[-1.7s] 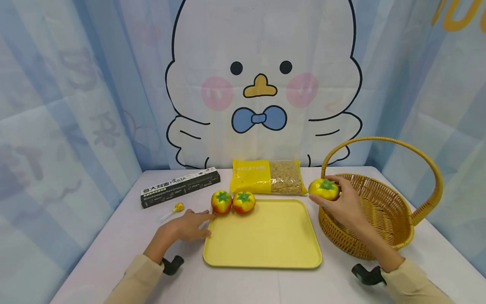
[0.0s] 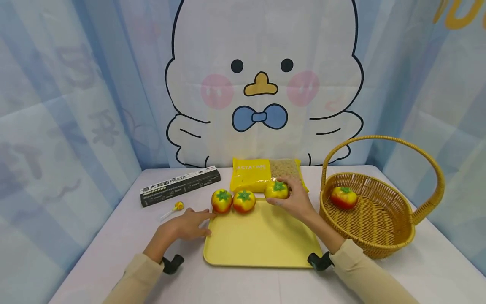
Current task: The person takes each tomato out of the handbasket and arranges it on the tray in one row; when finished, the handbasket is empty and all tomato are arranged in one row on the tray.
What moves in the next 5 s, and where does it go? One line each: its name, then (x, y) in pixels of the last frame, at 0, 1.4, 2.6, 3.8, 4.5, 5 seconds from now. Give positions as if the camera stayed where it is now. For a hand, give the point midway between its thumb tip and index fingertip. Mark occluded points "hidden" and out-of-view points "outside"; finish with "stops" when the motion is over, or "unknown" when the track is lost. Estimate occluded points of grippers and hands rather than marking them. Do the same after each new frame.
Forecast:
yellow-red tomato: (277, 191) (266, 201) stops
right hand: (274, 188) (265, 199) (295, 195) (343, 188) (343, 191) (343, 193)

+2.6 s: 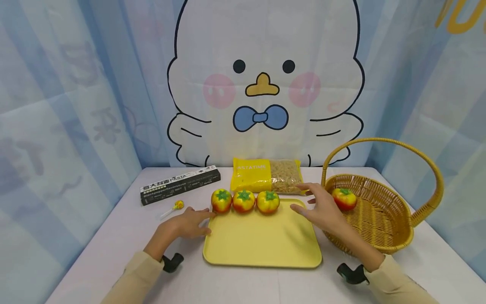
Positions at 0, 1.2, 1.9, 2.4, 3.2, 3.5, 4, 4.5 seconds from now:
yellow-red tomato: (344, 199) (342, 199) (344, 197) (343, 197) (341, 195) (339, 193) (327, 190) (313, 186)
right hand: (295, 195) (343, 190) (342, 192) (342, 194) (339, 192) (337, 191) (326, 186) (312, 182)

